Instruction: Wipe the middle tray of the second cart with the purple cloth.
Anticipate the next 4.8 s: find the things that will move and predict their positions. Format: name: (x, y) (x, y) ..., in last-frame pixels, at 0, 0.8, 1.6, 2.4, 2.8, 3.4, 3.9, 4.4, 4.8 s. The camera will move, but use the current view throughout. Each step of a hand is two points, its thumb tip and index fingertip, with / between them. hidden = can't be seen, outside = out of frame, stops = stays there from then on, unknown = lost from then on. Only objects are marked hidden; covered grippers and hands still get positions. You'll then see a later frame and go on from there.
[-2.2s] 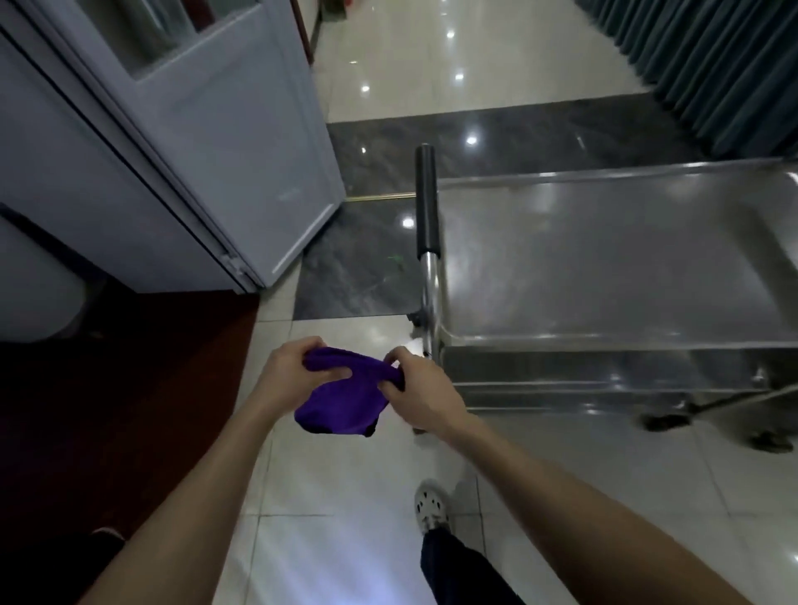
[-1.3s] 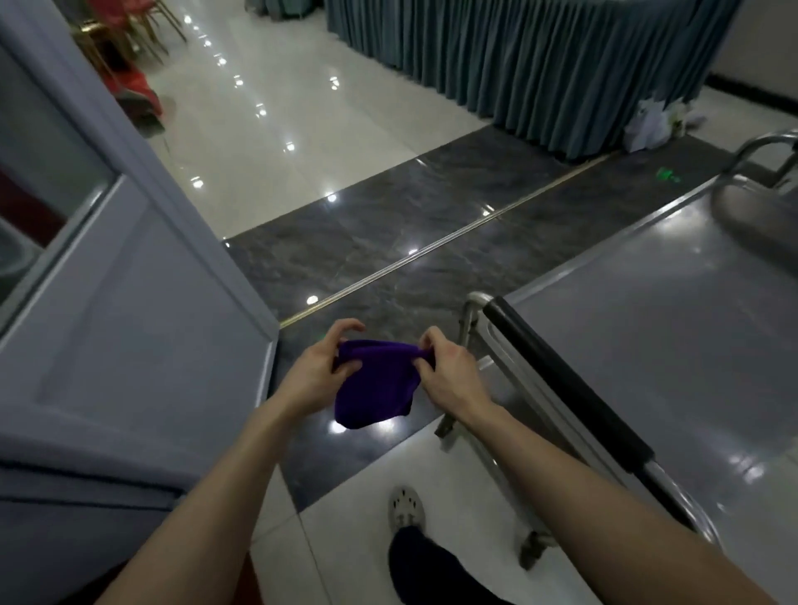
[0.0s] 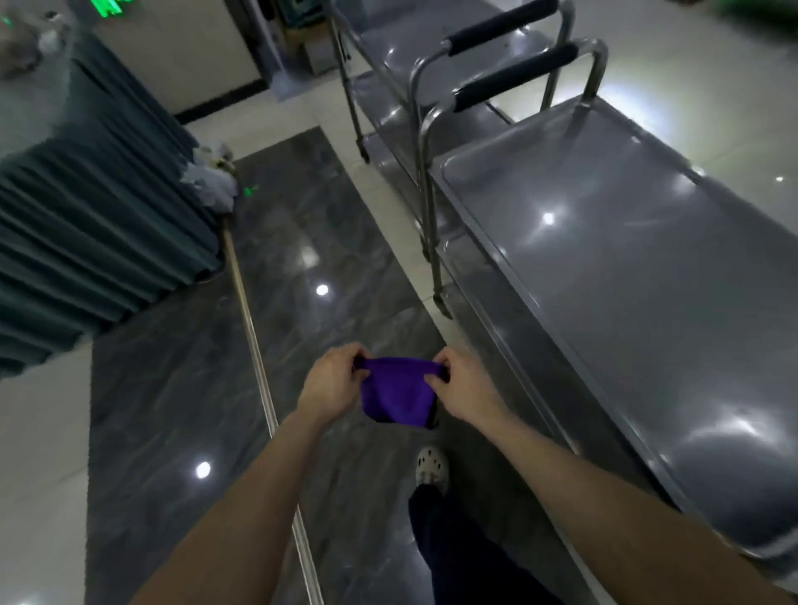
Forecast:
purple cloth: (400, 390) (415, 276) (456, 273) (473, 278) (477, 278) (509, 248) (509, 235) (479, 254) (490, 246)
left hand: (363, 374)/(367, 366) (405, 249)/(410, 254) (447, 253)/(451, 249) (451, 217)/(438, 226) (449, 217)/(436, 224) (454, 216)/(439, 228) (454, 218)/(437, 229) (450, 220)/(444, 225) (451, 218)/(444, 222)
right hand: (426, 376)/(434, 371) (443, 279)/(448, 278) (458, 262)/(477, 262) (469, 258)/(491, 255) (479, 262)/(485, 264) (490, 231)/(518, 231) (498, 220)/(510, 217) (470, 245)/(480, 238) (480, 234)/(493, 229)

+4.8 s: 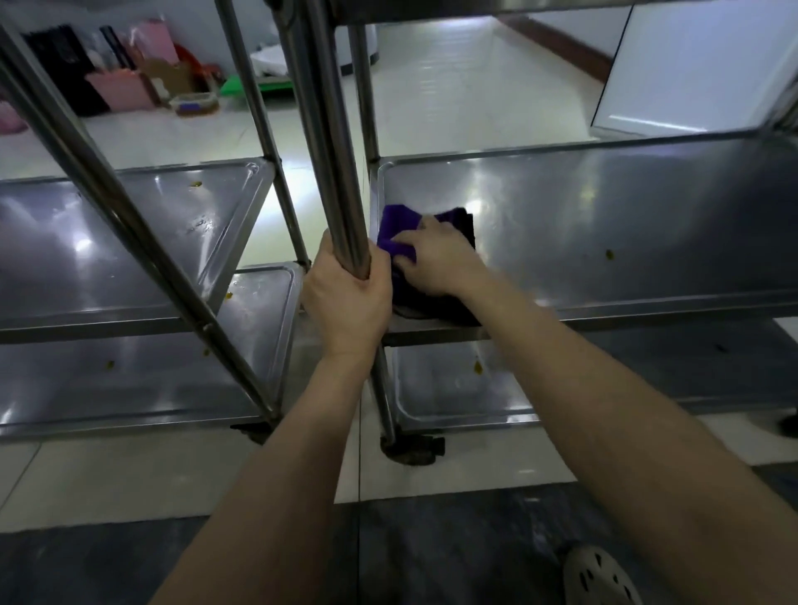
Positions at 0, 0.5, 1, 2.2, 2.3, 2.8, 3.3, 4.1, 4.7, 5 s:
purple cloth: (428, 258) (552, 282) (547, 273) (647, 235) (624, 218) (735, 241) (782, 239) (728, 199) (758, 253) (764, 248)
left hand: (367, 242)/(362, 261) (381, 263)/(329, 248) (458, 264)/(429, 240) (562, 242)/(523, 216) (564, 241)/(523, 217) (551, 229)/(509, 215) (662, 240)/(618, 216) (679, 244)/(639, 209) (671, 240)/(630, 204) (684, 236)/(641, 203)
right hand: (397, 258)/(395, 241) (524, 281)/(525, 261) (519, 270)/(512, 250) (626, 230)/(616, 211) (600, 215)/(591, 197) (731, 240)/(711, 224) (755, 234)/(749, 216) (715, 195)/(695, 183) (739, 261)/(717, 240) (735, 254)/(722, 234)

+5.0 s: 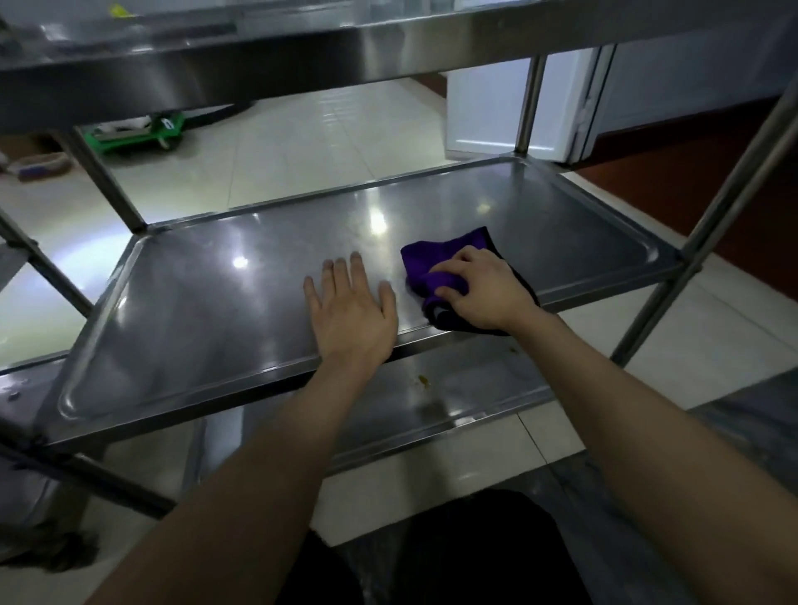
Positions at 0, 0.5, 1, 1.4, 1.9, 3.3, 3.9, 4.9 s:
purple cloth: (461, 279) (462, 273) (543, 266) (576, 247) (536, 200) (556, 187) (602, 242) (393, 232)
left hand: (380, 283)/(349, 254) (412, 274)/(385, 252) (478, 258)/(453, 234) (506, 257)/(472, 231) (505, 251)/(468, 225) (510, 252)/(472, 218) (498, 234)/(473, 216) (297, 272)/(260, 263)
right hand: (437, 289)/(432, 271) (454, 285)/(450, 265) (521, 263)/(524, 247) (560, 245)/(554, 230) (514, 199)/(507, 190) (546, 184)/(529, 171) (595, 246)/(572, 225) (364, 242)/(361, 221)

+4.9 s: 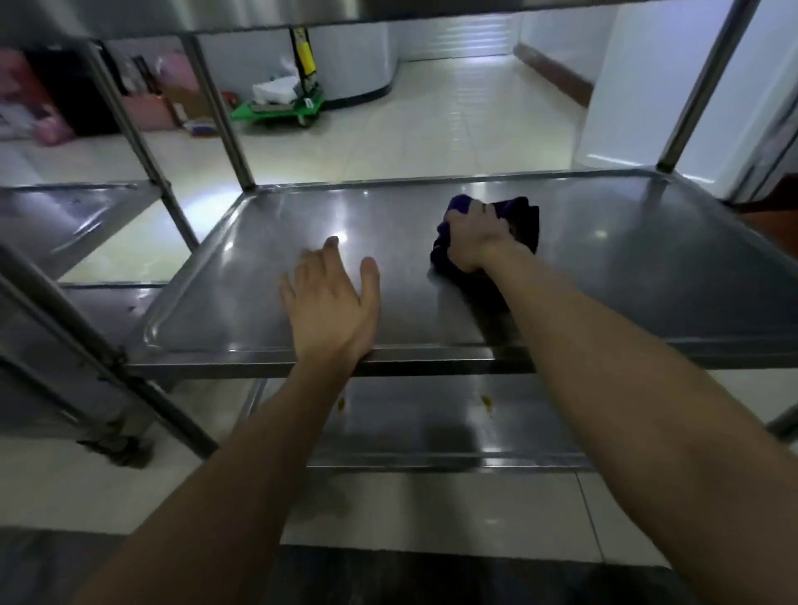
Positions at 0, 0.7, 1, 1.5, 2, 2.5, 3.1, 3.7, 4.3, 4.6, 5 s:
purple cloth: (485, 240) (419, 279) (354, 240) (331, 295) (306, 228) (258, 287) (239, 240) (194, 325) (230, 328) (214, 370) (305, 454)
left hand: (365, 260)/(334, 241) (249, 259)/(230, 246) (238, 250)/(226, 245) (197, 271)/(175, 262) (195, 271)/(178, 255) (153, 289)/(158, 267) (86, 266)/(91, 280) (84, 303)/(58, 311) (147, 305)/(136, 284) (157, 371)/(165, 358) (268, 409)/(271, 404)
right hand: (449, 243)/(452, 220) (393, 286)/(386, 255) (326, 256)/(323, 231) (325, 305)/(298, 293) (280, 230)/(278, 213) (256, 302)/(230, 290) (210, 237)/(211, 215) (173, 335)/(167, 306) (237, 266)/(239, 256) (241, 336)/(260, 316) (335, 422)/(336, 411)

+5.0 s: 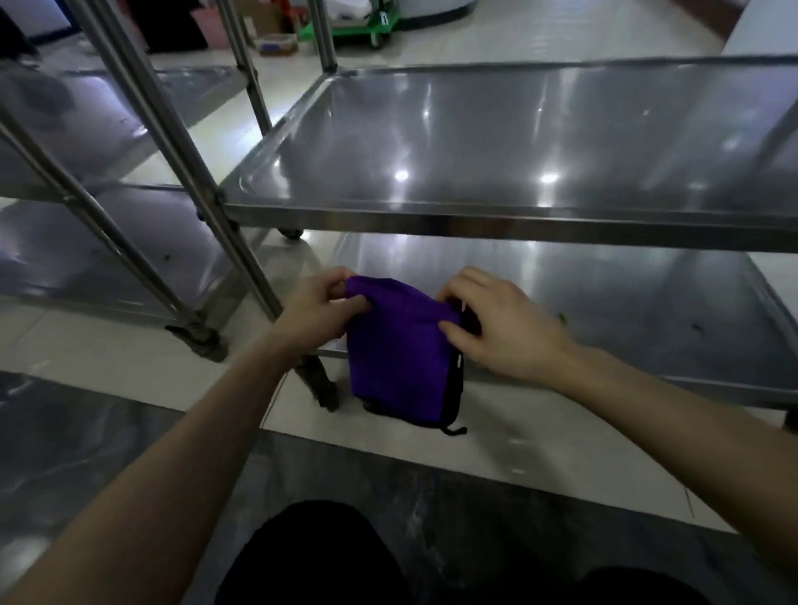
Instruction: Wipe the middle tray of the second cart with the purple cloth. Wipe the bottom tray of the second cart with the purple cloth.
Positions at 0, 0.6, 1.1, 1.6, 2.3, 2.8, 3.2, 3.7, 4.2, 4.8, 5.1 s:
purple cloth: (404, 353) (386, 345) (399, 317) (408, 317) (397, 321) (396, 320) (372, 309) (353, 309) (470, 330) (476, 331) (488, 282)
left hand: (365, 303)/(367, 300) (360, 299)/(355, 297) (346, 365)/(342, 326) (353, 359)/(334, 326) (346, 343)/(332, 308) (294, 277)/(288, 287) (285, 280)/(284, 301) (284, 279)/(286, 288) (283, 276)/(284, 284) (418, 306)/(403, 297) (422, 311)/(405, 298)
right hand: (443, 322)/(443, 312) (430, 316)/(434, 306) (381, 317)/(399, 288) (384, 323)/(395, 309) (381, 329)/(383, 320) (371, 327)/(381, 310) (350, 305)/(355, 298) (329, 306)/(326, 293) (449, 327)/(442, 314) (457, 331)/(454, 313) (469, 278)/(467, 264)

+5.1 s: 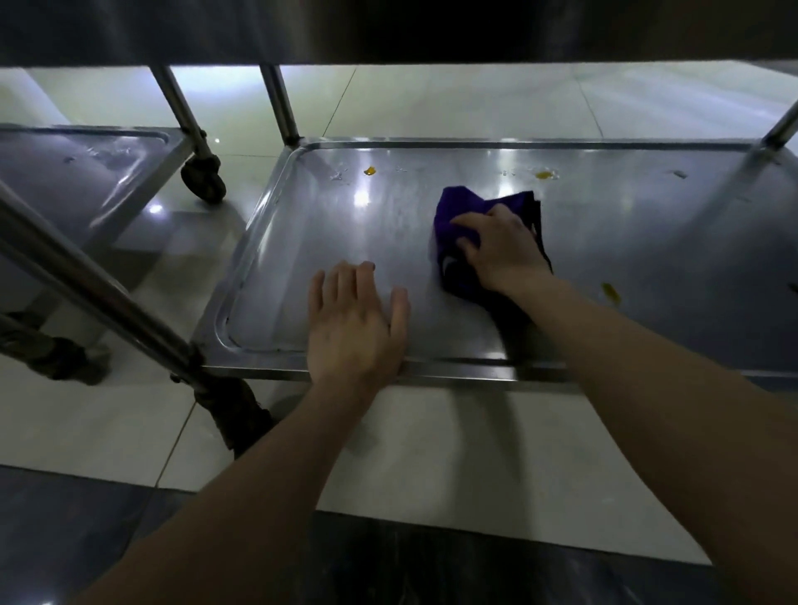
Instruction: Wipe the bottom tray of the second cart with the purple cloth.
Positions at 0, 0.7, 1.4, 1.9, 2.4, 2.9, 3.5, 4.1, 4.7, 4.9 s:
purple cloth: (489, 243) (681, 304) (618, 241) (653, 332) (717, 349) outside outside outside (782, 362) (659, 360)
left hand: (393, 290)/(366, 272) (419, 288)/(393, 271) (533, 297)/(494, 265) (503, 295)/(466, 270) (656, 298)/(613, 269) (650, 330)/(609, 279) (660, 329)/(625, 274) (657, 320)/(620, 271) (542, 299)/(516, 267) (531, 304)/(499, 276)
right hand: (461, 238)/(456, 218) (650, 300)/(649, 278) (584, 233)/(569, 217) (614, 329)/(592, 306) (690, 352)/(673, 314) outside/(786, 248) outside outside (758, 364)/(735, 335) (634, 377)/(612, 340)

